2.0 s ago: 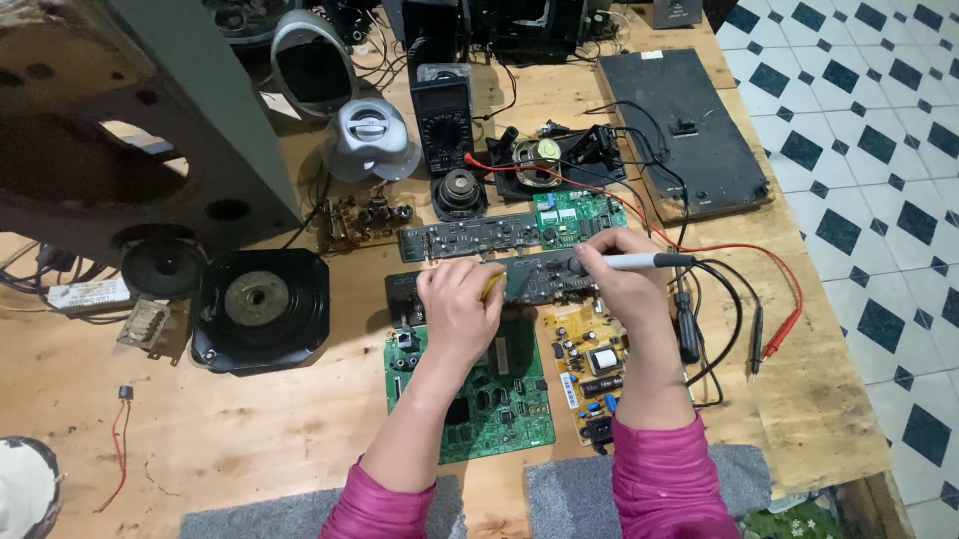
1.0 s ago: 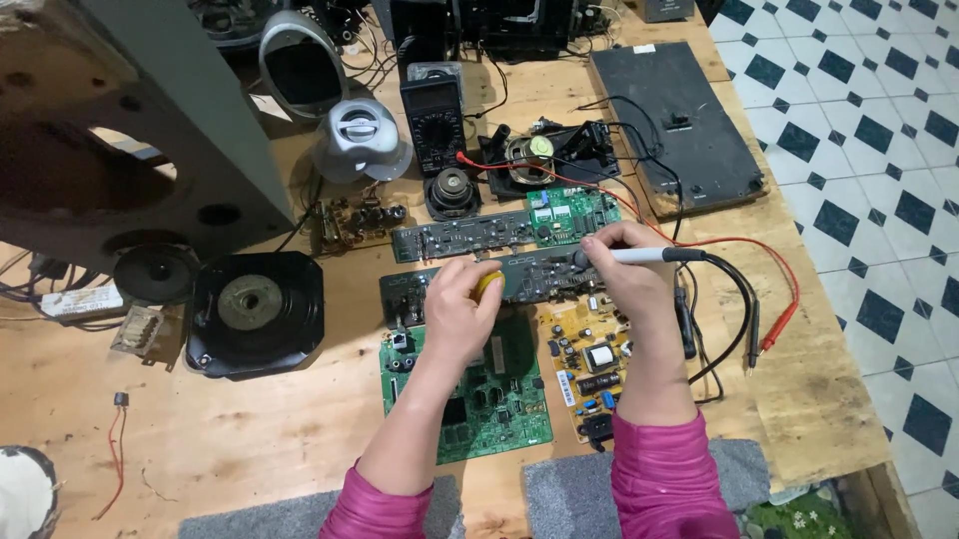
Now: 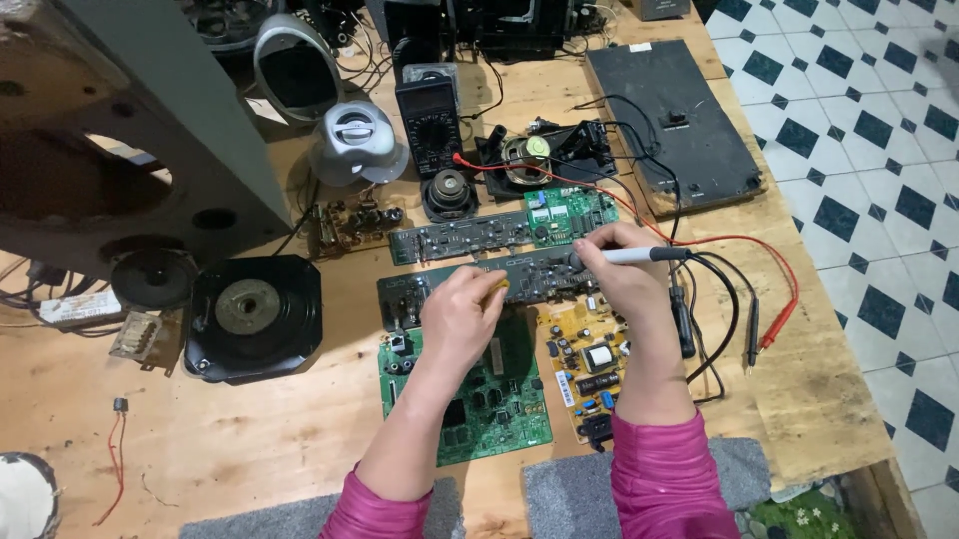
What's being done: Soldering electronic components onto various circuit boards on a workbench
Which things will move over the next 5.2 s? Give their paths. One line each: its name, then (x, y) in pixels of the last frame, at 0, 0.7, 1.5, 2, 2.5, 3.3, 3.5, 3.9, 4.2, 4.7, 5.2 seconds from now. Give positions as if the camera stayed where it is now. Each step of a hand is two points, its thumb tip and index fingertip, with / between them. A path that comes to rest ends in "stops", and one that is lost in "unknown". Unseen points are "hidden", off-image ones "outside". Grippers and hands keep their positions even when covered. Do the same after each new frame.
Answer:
left hand: (502, 291)/(504, 274) (505, 292)/(510, 279) (510, 292)/(514, 283) stops

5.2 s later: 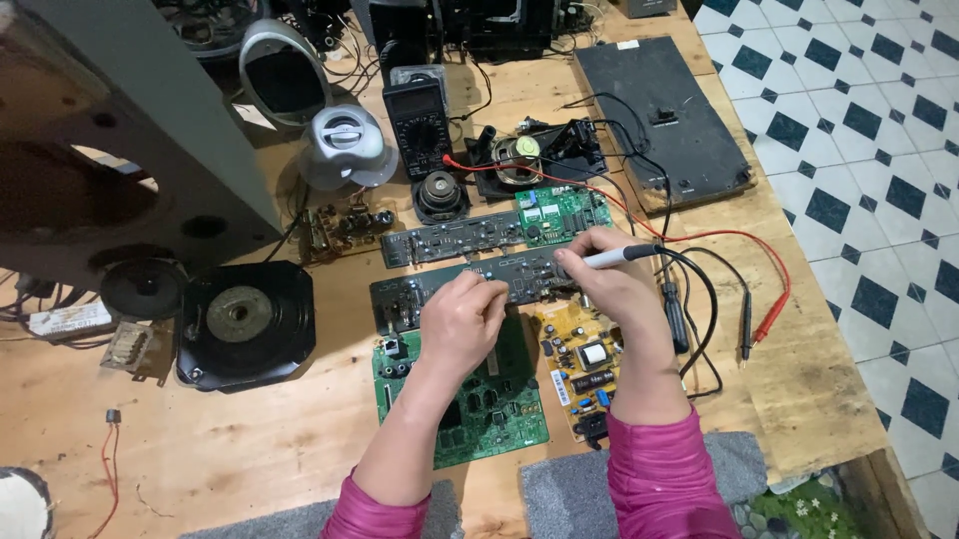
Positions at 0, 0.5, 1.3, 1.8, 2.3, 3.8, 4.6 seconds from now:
soldering iron with light grey handle: (604, 259) (600, 259) (617, 256) (612, 257) (628, 254) stops
left hand: (501, 294)/(506, 289) (502, 294)/(507, 289) (502, 288)/(507, 283) (500, 289)/(504, 286) (506, 289)/(510, 284) (523, 298)/(524, 294) (524, 297)/(525, 292)
right hand: (560, 253)/(570, 263) (556, 256)/(567, 265) (570, 252)/(580, 260) (568, 255)/(577, 262) (580, 252)/(589, 260) (573, 246)/(581, 253) (577, 242)/(585, 248)

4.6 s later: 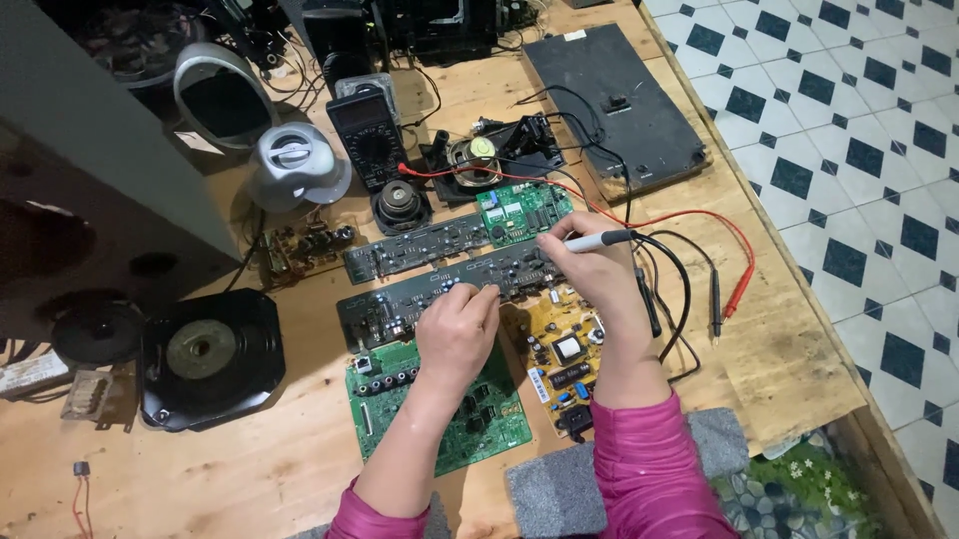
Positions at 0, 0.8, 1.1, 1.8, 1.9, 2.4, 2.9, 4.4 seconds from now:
soldering iron with light grey handle: (583, 243) (595, 241) (591, 240) (605, 237) (604, 238) (612, 236) (606, 238) (594, 237)
left hand: (493, 298)/(494, 293) (497, 300)/(498, 294) (497, 301)/(499, 294) (501, 306)/(508, 294) (501, 308)/(508, 294) (509, 312)/(514, 296) (511, 312)/(516, 295) (488, 301)/(494, 293)
right hand: (539, 238)/(547, 243) (550, 234)/(559, 239) (548, 237)/(556, 242) (560, 229)/(568, 235) (559, 230)/(567, 235) (567, 226)/(574, 230) (561, 228)/(570, 232) (547, 233)/(556, 245)

